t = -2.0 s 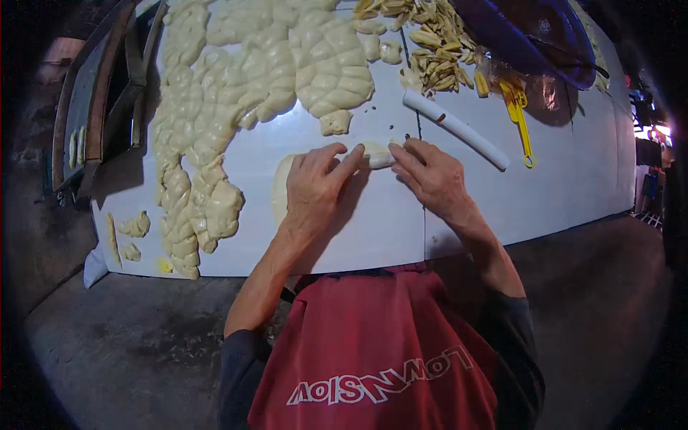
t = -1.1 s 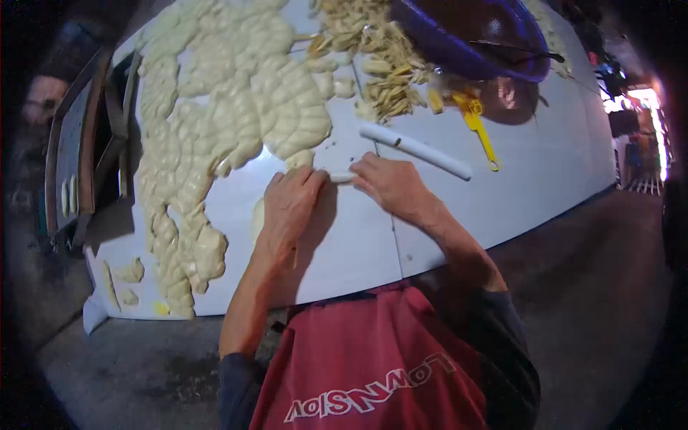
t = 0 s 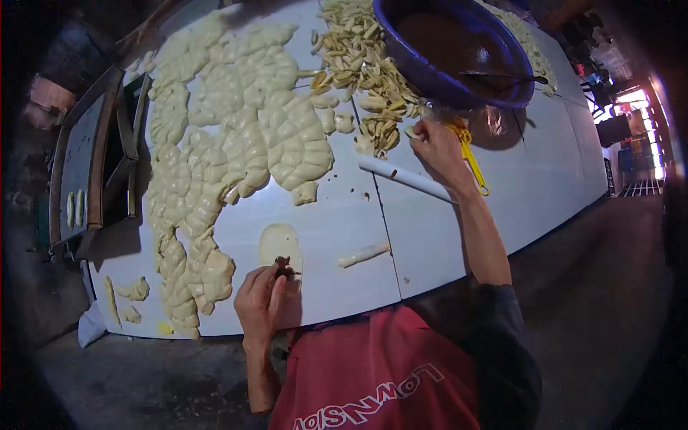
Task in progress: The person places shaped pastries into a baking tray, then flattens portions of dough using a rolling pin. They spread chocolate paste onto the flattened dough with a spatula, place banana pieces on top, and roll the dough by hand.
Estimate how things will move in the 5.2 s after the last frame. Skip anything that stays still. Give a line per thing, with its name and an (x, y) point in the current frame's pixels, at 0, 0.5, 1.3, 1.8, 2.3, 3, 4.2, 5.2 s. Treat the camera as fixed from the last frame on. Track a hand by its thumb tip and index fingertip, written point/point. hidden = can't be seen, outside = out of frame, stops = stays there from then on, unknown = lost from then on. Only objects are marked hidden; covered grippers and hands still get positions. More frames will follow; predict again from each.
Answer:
dough piece with chocolate filling: (281, 250) (281, 250) (290, 257) (286, 250) (287, 248) (287, 247) (284, 236) (285, 228)
banana slice: (413, 133) (366, 187) (297, 272) (286, 273) hidden hidden hidden hidden
left hand: (282, 277)/(274, 265) (272, 295)/(262, 281) (279, 296)/(278, 289) (272, 284)/(269, 278) (267, 276)/(271, 261) (266, 276)/(272, 262) (258, 250)/(262, 238) (264, 240)/(267, 229)
right hand: (415, 137)/(417, 132) (373, 188)/(370, 182) (310, 294)/(306, 282) (303, 286)/(302, 270) (306, 273)/(301, 258) (305, 267)/(298, 255) (308, 246)/(305, 236) (307, 236)/(300, 226)

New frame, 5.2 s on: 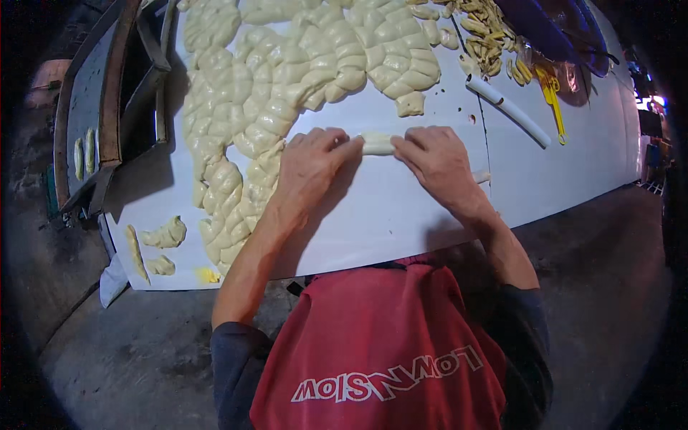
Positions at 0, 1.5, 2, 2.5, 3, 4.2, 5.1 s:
filled dough roll: (482, 177) (477, 180) (445, 173) (98, 177) (74, 166) hidden (68, 177)
dough piece with chocolate filling: (377, 144) (471, 169) (437, 162) (111, 158) (77, 160) hidden (65, 176)
left hand: (354, 156)/(360, 143) (452, 187)/(447, 175) (411, 185)/(408, 167) (117, 192)/(101, 176) (80, 176)/(78, 179) (140, 277)/(135, 271) (188, 247)/(174, 227)
right hand: (404, 155)/(399, 142) (481, 181)/(478, 160) (460, 161)/(454, 142) (127, 118)/(118, 113) (82, 130)/(76, 138) (244, 288)/(221, 262) (425, 184)/(455, 149)

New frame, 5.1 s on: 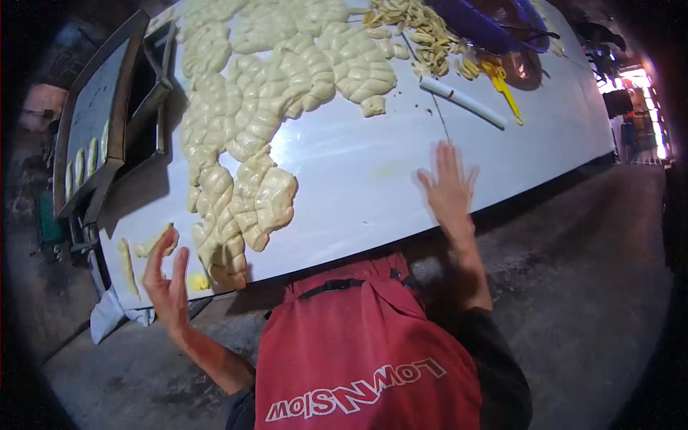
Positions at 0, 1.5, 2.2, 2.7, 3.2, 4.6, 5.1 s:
larger dough portion: (277, 191) (309, 183) (322, 177) (322, 181) (330, 180) (353, 181) (359, 184)
left hand: (181, 248)/(168, 229) (288, 189)/(283, 176) (313, 193)/(293, 142) (308, 195)/(289, 139) (316, 197)/(318, 178) (363, 230)/(360, 189) (365, 231)/(349, 183)
right hand: (399, 181)/(422, 146) (305, 169)/(310, 168) (318, 183)/(317, 170) (322, 183)/(316, 169) (321, 188)/(323, 184) (349, 230)/(360, 177) (362, 228)/(358, 180)

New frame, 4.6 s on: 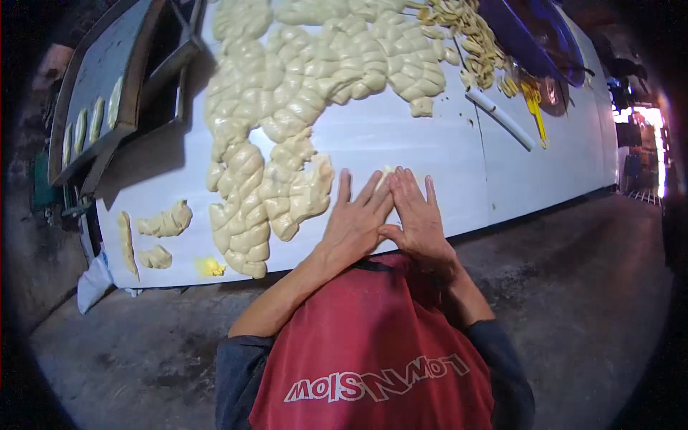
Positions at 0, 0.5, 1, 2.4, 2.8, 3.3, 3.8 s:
white rolling pin: (501, 117) (501, 117) (497, 116) (399, 167) (408, 207) (394, 184) (384, 122)
larger dough portion: (387, 176) (398, 180) (392, 183) (398, 167) stops
left hand: (391, 226)/(394, 186) (391, 227)/(382, 178) (405, 239)/(389, 194) (383, 156)/(373, 114) (393, 231)/(376, 194) (374, 182)/(351, 153) (355, 71)/(338, 44)
right hand: (379, 226)/(395, 174) (393, 225)/(394, 177) (487, 127)/(495, 110) (409, 179)/(403, 148) (412, 214)/(404, 191) (396, 173)/(397, 137) (383, 85)/(393, 49)

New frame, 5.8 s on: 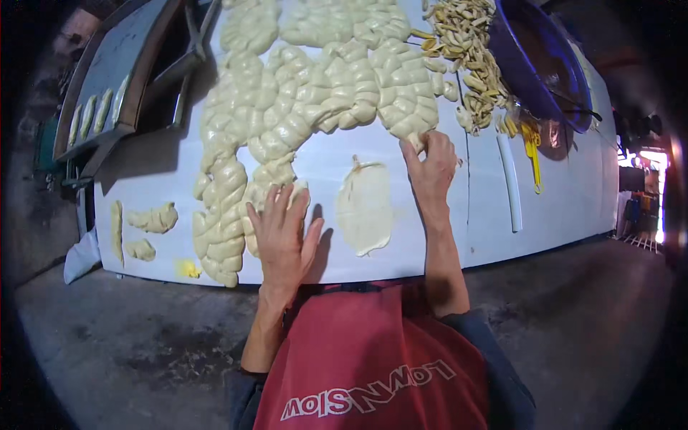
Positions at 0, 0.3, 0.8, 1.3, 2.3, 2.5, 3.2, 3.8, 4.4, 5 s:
white rolling pin: (511, 182) (511, 182) (511, 182) (511, 182) (511, 182) (511, 182) (440, 192) (451, 175) (442, 227) (436, 191)
smaller dough portion: (417, 142) (452, 157) (439, 144) (445, 187) (442, 194) (444, 199) stops
left hand: (316, 220)/(303, 191) (349, 202)/(345, 175) (405, 156)/(410, 134) (405, 196)/(406, 175) (422, 235)/(427, 199) (427, 231)/(425, 192) (424, 203)/(410, 168) (430, 164)/(418, 116) (423, 230)/(416, 195) (412, 174)/(397, 142)
right hand: (407, 144)/(425, 137) (452, 155)/(454, 148) (426, 142)/(436, 137) (435, 191)/(438, 174) (419, 235)/(427, 196) (462, 207)/(473, 181) (439, 194)/(443, 164) (448, 197)/(448, 167) (443, 232)/(446, 210) (439, 173)/(448, 144)

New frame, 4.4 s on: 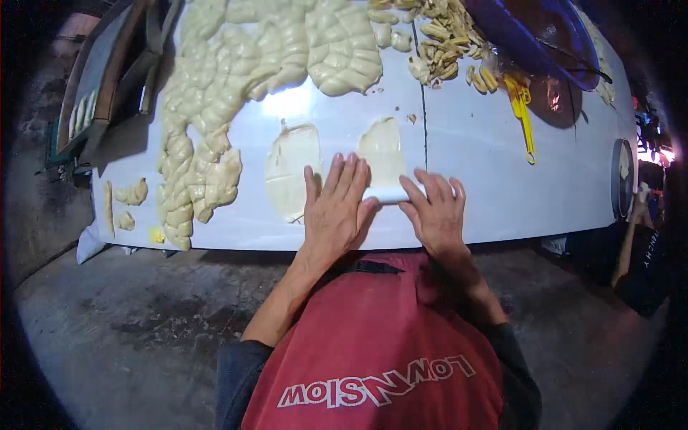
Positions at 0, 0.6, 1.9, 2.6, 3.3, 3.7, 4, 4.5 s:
white rolling pin: (389, 195) (380, 154) (442, 105) stops
yellow spatula: (522, 115) (522, 115) (522, 115) (516, 111) (527, 31) (524, 43) (533, 46) (514, 39)
smaller dough portion: (382, 156) (382, 156) (381, 158) (384, 142) stops
left hand: (373, 198)/(361, 159) (356, 136)/(337, 102) (383, 152)/(364, 106) (325, 196)/(301, 151) (305, 173)/(276, 137) (304, 179)/(274, 141) (323, 148)/(306, 110) (531, 110)/(535, 103)
right hand: (404, 203)/(403, 176) (395, 134)/(405, 101) (374, 159)/(387, 109) (517, 124)/(530, 117) (533, 33)/(532, 29) (527, 42)/(528, 45) (530, 41)/(535, 59) (516, 37)/(518, 50)

